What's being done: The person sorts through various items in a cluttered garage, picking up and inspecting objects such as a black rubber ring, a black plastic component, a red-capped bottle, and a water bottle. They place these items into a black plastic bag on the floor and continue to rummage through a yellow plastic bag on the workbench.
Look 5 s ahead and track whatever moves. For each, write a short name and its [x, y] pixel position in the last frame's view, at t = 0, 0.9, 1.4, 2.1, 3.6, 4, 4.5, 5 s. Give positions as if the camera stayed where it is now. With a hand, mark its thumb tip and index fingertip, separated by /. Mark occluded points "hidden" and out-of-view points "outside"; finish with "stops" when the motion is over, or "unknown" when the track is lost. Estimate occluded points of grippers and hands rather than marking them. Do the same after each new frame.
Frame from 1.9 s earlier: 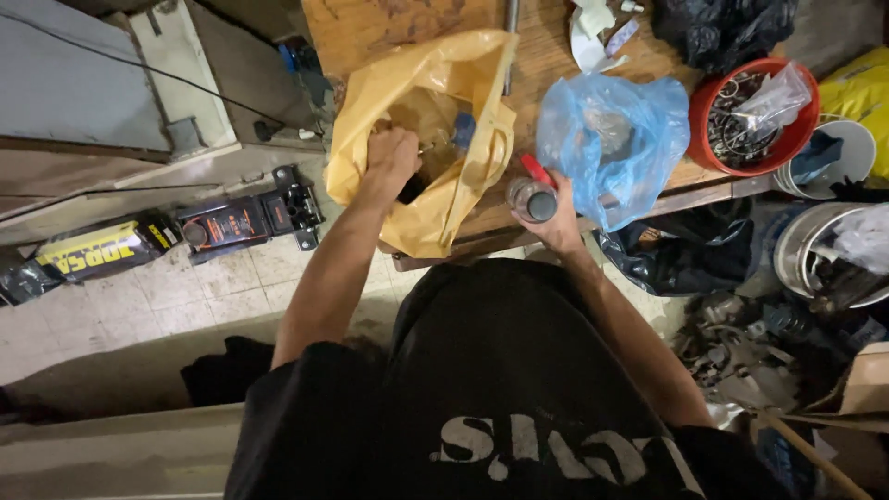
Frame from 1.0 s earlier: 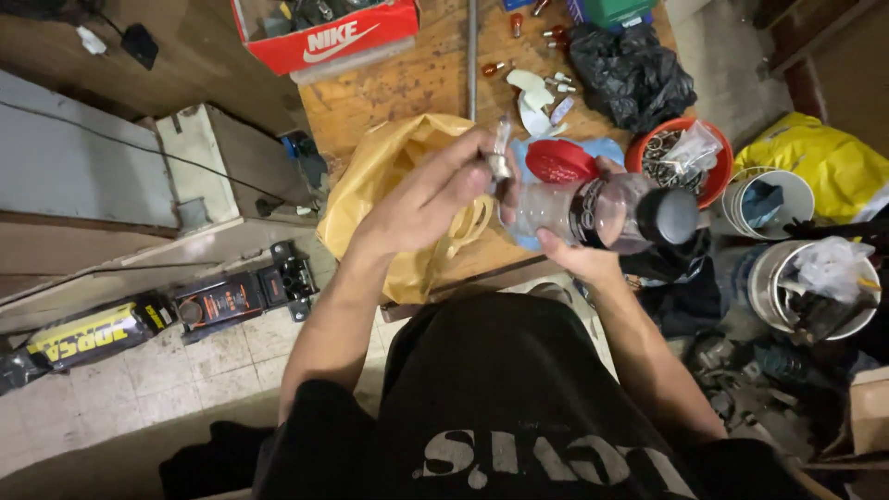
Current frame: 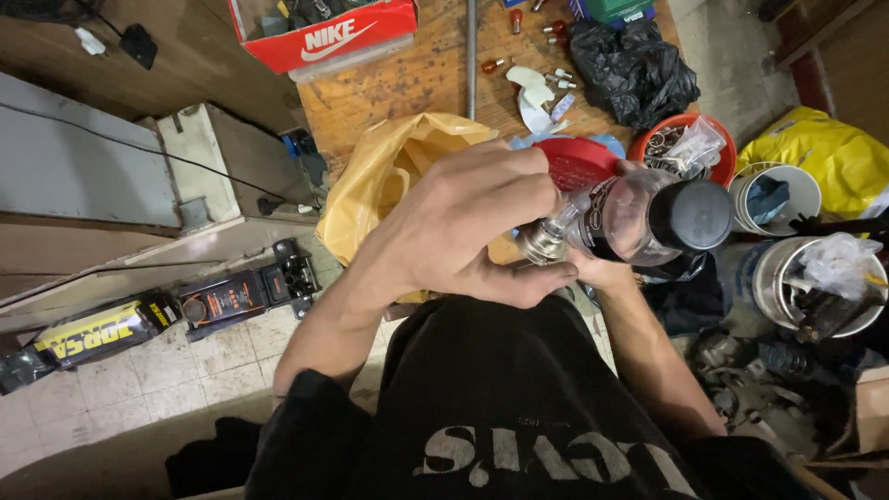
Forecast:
yellow plastic shopping bag: [386, 178] [386, 178] [386, 178] [386, 178] [386, 178] [422, 193] [414, 188] [406, 203]
black-capped clear bottle with red lid: [632, 214] [656, 264] [731, 342] [725, 280] hidden hidden hidden hidden
black trash bag: [688, 294] [688, 294] [688, 294] [753, 244] [674, 258] stops
left hand: [575, 271]/[537, 228] [554, 111]/[530, 111] [671, 312]/[667, 307] [732, 260]/[757, 251] [636, 270]/[636, 256] [430, 235]/[421, 221] [381, 254]/[372, 233] [409, 260]/[385, 258]
right hand: [563, 245]/[593, 188] [623, 275]/[648, 259] [703, 330]/[741, 341] [700, 283]/[736, 276] [596, 300]/[595, 293] [486, 220]/[465, 213] [446, 220]/[437, 214] [448, 257]/[445, 260]

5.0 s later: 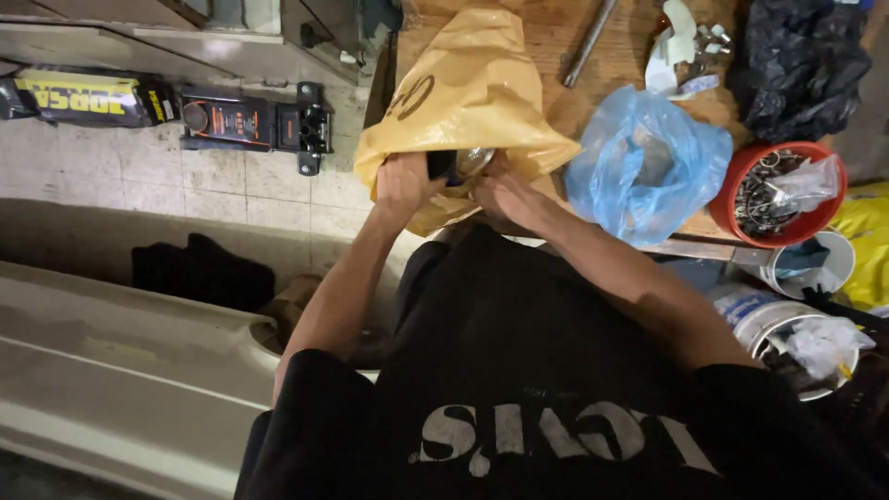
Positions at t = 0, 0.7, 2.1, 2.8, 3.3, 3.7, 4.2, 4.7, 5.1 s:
yellow plastic shopping bag: [465, 111] [521, 122] stops
black cylindrical plastic component: [444, 165] [533, 141] [763, 82] [755, 126] [737, 159] [737, 172] [739, 157] [721, 77] [720, 105]
left hand: [446, 178]/[421, 165] [491, 168]/[488, 90] [672, 165]/[682, 167] [678, 155]/[695, 8] [671, 173]/[713, 47] [673, 195]/[710, 71] [674, 212]/[710, 56] [694, 182]/[730, 166] [657, 188]/[613, 90]
right hand: [481, 187]/[475, 188] [547, 208]/[598, 114] [781, 199]/[755, 140] [828, 197]/[856, 17] [811, 182]/[850, 39] [836, 193]/[851, 50] outside/[859, 46] [747, 177]/[756, 93] [848, 165]/[781, 87]

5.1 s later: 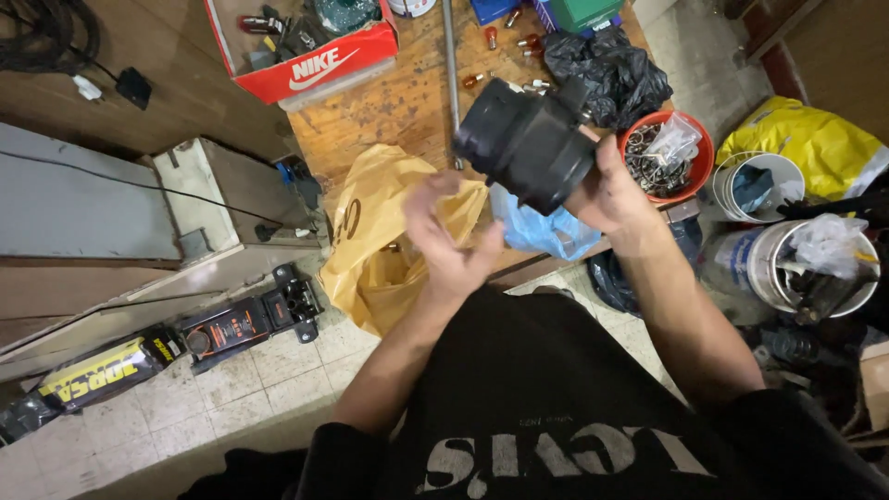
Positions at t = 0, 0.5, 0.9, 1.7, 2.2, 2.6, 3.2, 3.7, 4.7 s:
yellow plastic shopping bag: [385, 233] [385, 233] [385, 233] [385, 233] [385, 233] [369, 195] [376, 218] [389, 209] [397, 237]
black cylindrical plastic component: [525, 144] [539, 166] [537, 165] [471, 138] [411, 106] [408, 120] [408, 120] [408, 120] [348, 120]
left hand: [502, 217]/[421, 181] [485, 196]/[447, 120] [484, 197]/[446, 118] [444, 154]/[401, 88] [415, 120]/[400, 79] [403, 177]/[402, 168] [355, 225]/[337, 194] [395, 239]/[399, 229] [329, 232]/[331, 227]
right hand: [608, 141]/[547, 117] [623, 143]/[546, 137] [616, 132]/[541, 127] [526, 121]/[514, 94] [532, 141]/[534, 130] [478, 203]/[458, 206] [436, 230]/[427, 215] [415, 232]/[401, 231] [353, 141]/[324, 99]

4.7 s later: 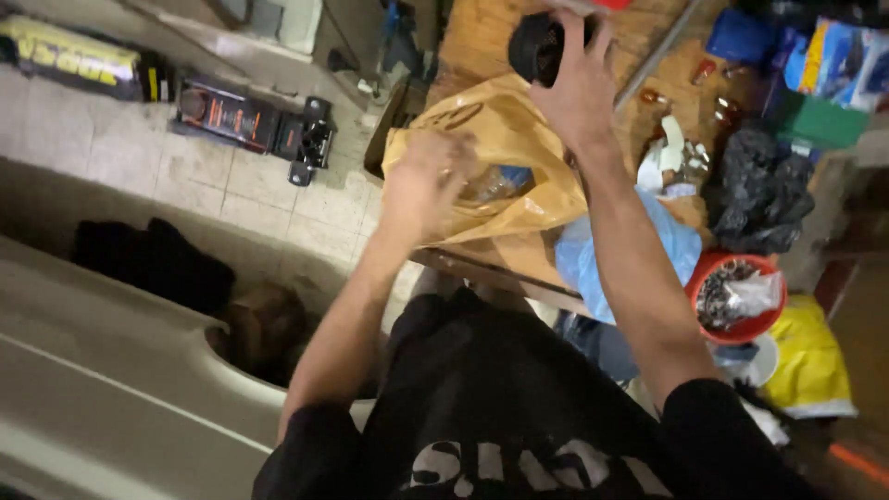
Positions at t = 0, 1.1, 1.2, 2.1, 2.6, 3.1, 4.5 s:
black cylindrical plastic component: [545, 49] [399, 160] [403, 157] [354, 94] hidden hidden hidden
handful of small light bulbs: hidden hidden hidden hidden hidden [467, 178] [467, 199]
left hand: [465, 159]/[470, 155] [322, 172]/[328, 171] [324, 173]/[331, 172] [378, 163]/[373, 165] [454, 187]/[462, 177] [481, 175]/[474, 159] [472, 189]/[463, 173]
right hand: [537, 78]/[558, 17] [389, 159]/[413, 178] [390, 155]/[413, 172] [357, 204]/[346, 205] [470, 200]/[471, 181] [467, 188]/[482, 160] [485, 194]/[459, 169]

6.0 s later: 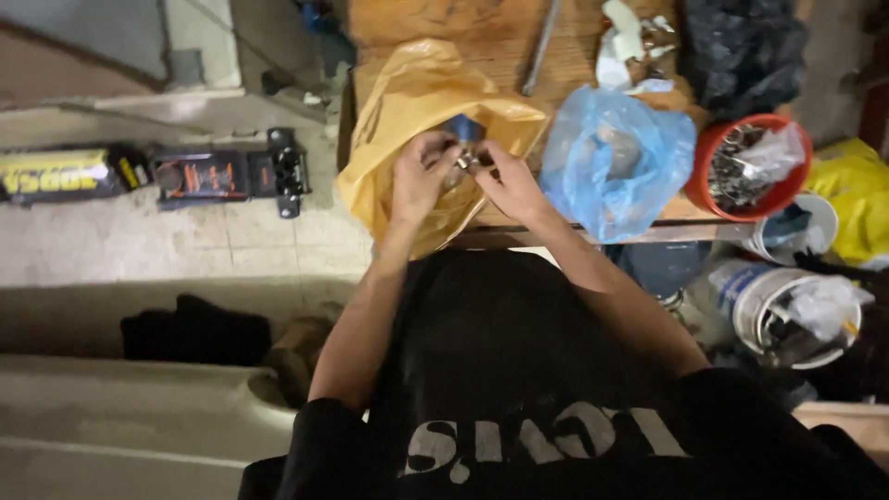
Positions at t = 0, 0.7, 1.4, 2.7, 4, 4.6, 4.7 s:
yellow plastic shopping bag: [431, 132] [448, 127] [432, 140] [436, 143] [448, 151] [451, 152] [454, 132]
clear water bottle with blue cap and label: [463, 132] [463, 132] [463, 132] [463, 132] [449, 185] [438, 146] [449, 150]
handful of small light bulbs: [467, 158] [674, 47] [655, 56] stops
left hand: [459, 149]/[450, 133] [499, 162]/[496, 163] [432, 188]/[434, 184] [441, 171]/[439, 163] [441, 189]/[429, 185] [418, 140]/[420, 141] [429, 169]/[433, 149]
right hand: [476, 174]/[472, 155] [689, 26]/[684, 28] [627, 50]/[623, 38] [448, 192]/[446, 166] [477, 224]/[478, 218] [474, 219]/[454, 207] [465, 227]/[471, 185]

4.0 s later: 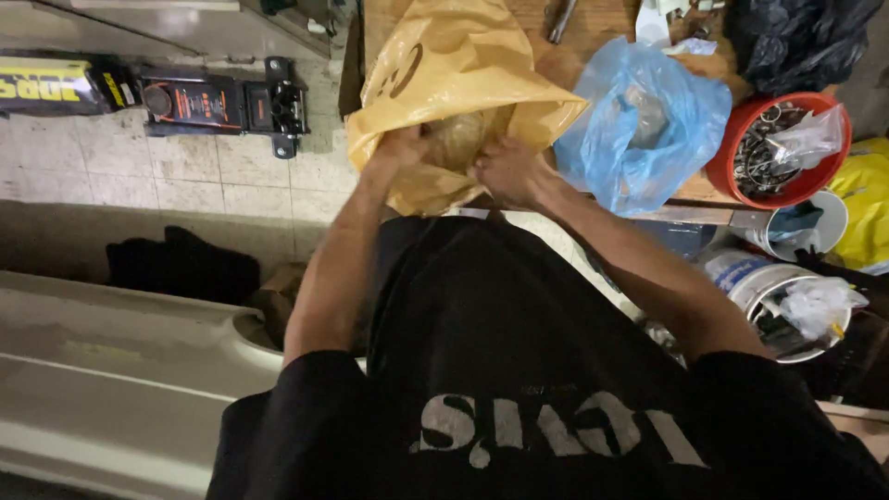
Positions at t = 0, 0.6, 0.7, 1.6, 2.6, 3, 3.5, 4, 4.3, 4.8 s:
yellow plastic shopping bag: [458, 97] [463, 96] [468, 72] [433, 53] [477, 17] [460, 33] [461, 66] [452, 46] [457, 23] [508, 63]
clear water bottle with blue cap and label: [456, 136] [448, 88] [460, 94] [550, 101] [573, 88] [582, 103] [573, 111] [576, 116] [586, 161] [612, 227]
left hand: [446, 139]/[434, 134] [427, 76]/[430, 80] [436, 112]/[443, 90] [367, 11]/outside [415, 85]/[419, 90] [364, 92]/[372, 43] [392, 121]/[383, 96] [422, 138]/[393, 141] [445, 99]/[451, 94] [507, 220]/[540, 195]
right hand: [481, 182]/[482, 175] [478, 175]/[458, 160] [467, 182]/[480, 137] [527, 124]/[572, 50] [558, 92]/[612, 36] [556, 122]/[603, 36] [548, 112]/[611, 44] [538, 111]/[631, 67] [589, 165]/[622, 139] [704, 295]/[697, 213]

